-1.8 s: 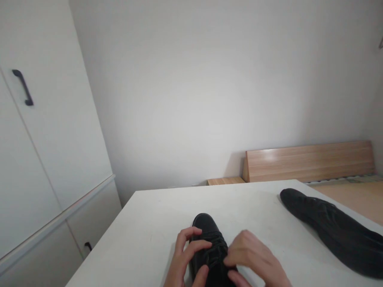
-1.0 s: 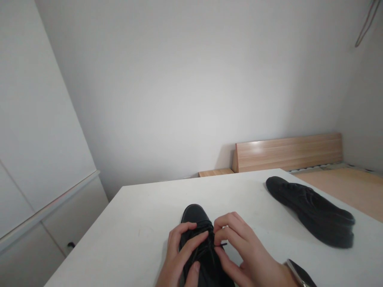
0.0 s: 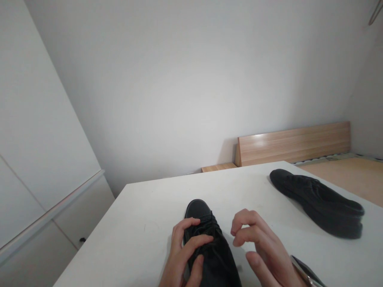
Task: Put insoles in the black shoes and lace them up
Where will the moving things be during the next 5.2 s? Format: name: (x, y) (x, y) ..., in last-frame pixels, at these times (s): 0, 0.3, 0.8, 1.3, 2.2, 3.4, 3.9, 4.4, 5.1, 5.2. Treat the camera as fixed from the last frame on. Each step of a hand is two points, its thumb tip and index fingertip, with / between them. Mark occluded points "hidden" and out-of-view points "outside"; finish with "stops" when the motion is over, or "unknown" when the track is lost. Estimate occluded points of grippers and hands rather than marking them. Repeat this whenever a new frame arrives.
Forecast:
left hand: (197, 253)/(210, 241) (197, 260)/(204, 271) (183, 255)/(192, 265) (181, 249)/(193, 254) (178, 234)/(187, 234) (193, 233)/(187, 224) (189, 226)/(182, 224) unknown
right hand: (247, 251)/(236, 248) (229, 222)/(225, 226) (218, 225)/(221, 232) (220, 225)/(225, 234) (222, 223)/(216, 218) (224, 217)/(223, 215) (225, 223)/(220, 225) (223, 214)/(221, 220) (220, 221)/(219, 227) (220, 221)/(219, 224)

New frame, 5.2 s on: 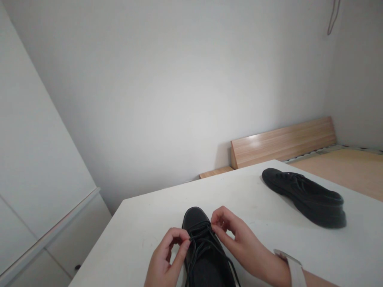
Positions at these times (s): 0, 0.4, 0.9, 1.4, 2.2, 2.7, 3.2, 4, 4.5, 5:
black shoelace: (202, 238) (202, 238) (202, 236) (201, 234) (201, 232) (204, 235) (201, 237) (201, 237) (200, 234) (199, 229)
left hand: (189, 240)/(190, 242) (189, 240)/(189, 246) (184, 238)/(177, 225) (186, 246)/(186, 232) (159, 232)/(165, 250) (180, 230)/(183, 235) (188, 237)/(189, 239) (188, 236)/(188, 239) (182, 234)/(177, 224) (179, 229)/(179, 232)
right hand: (212, 225)/(212, 228) (211, 224)/(213, 229) (216, 220)/(217, 216) (217, 231)/(209, 224) (229, 210)/(224, 207) (231, 208)/(218, 227) (209, 225)/(210, 228) (210, 223)/(212, 226) (215, 216)/(216, 215) (218, 209)/(220, 218)

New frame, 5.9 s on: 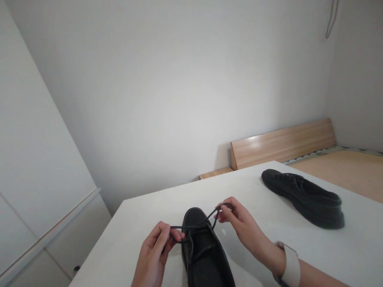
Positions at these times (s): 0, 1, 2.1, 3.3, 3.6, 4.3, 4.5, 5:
black shoe: (205, 251) (205, 251) (205, 251) (205, 251) (205, 251) (201, 277) (198, 286) outside
black shoelace: (199, 226) (199, 228) (199, 228) (145, 270) outside outside stops
left hand: (171, 225)/(175, 240) (187, 235)/(190, 232) (182, 238)/(184, 241) (130, 230)/(144, 236) (91, 241)/(99, 245) (129, 270)/(131, 252) (133, 278)/(133, 256) (133, 278)/(133, 256)
right hand: (220, 205)/(221, 211) (209, 223)/(206, 224) (215, 228)/(212, 229) (166, 224)/(174, 223) (179, 258)/(172, 256) outside outside (205, 247)/(204, 258)

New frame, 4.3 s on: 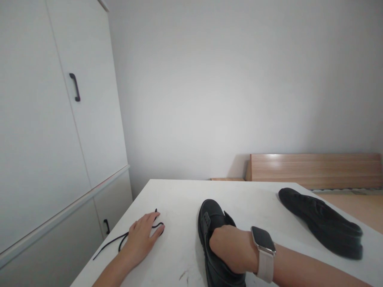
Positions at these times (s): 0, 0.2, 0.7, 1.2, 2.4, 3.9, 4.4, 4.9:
black shoe: (217, 243) (216, 245) (213, 253) (213, 253) (182, 228) (150, 195) stops
black shoe: (322, 222) (322, 222) (322, 222) (322, 222) (322, 222) (316, 217) (222, 213) (219, 222)
black shoelace: (126, 236) (125, 236) (114, 256) stops
black shoelace: (317, 206) (317, 206) (317, 206) (317, 206) (317, 206) (317, 206) (317, 206) (216, 224)
gray insole: hidden hidden (226, 221) (164, 188) (145, 248) hidden (179, 218) (179, 218)
left hand: (159, 225)/(159, 216) (161, 232)/(160, 219) (161, 232)/(160, 219) (141, 207)/(143, 201) (163, 237)/(166, 228) unknown
right hand: (233, 256)/(222, 260) (233, 257)/(224, 259) (229, 218)/(227, 225) (187, 192)/(182, 190) (185, 230)/(190, 231) (316, 220)/(323, 223) unknown

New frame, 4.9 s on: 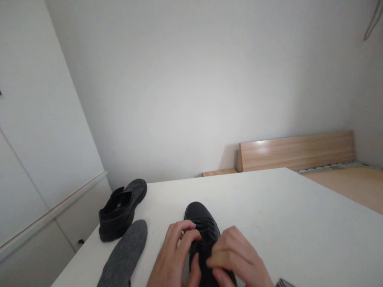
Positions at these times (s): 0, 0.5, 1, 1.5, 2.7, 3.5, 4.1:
black shoe: (203, 239) (211, 260) (213, 269) stops
black shoelace: (205, 230) (204, 232) (207, 239) (204, 238) (203, 235) (204, 238) (204, 229)
left hand: (188, 254)/(201, 238) (193, 254)/(203, 240) (193, 260)/(204, 266) (193, 241)/(196, 241) (194, 235)/(193, 234) (193, 235)/(193, 237) (166, 223)/(167, 222)
right hand: (211, 259)/(204, 263) (214, 246)/(209, 247) (236, 233)/(227, 236) (218, 231)/(217, 235) (218, 227)/(217, 231) (220, 218)/(221, 222) (246, 202)/(239, 204)

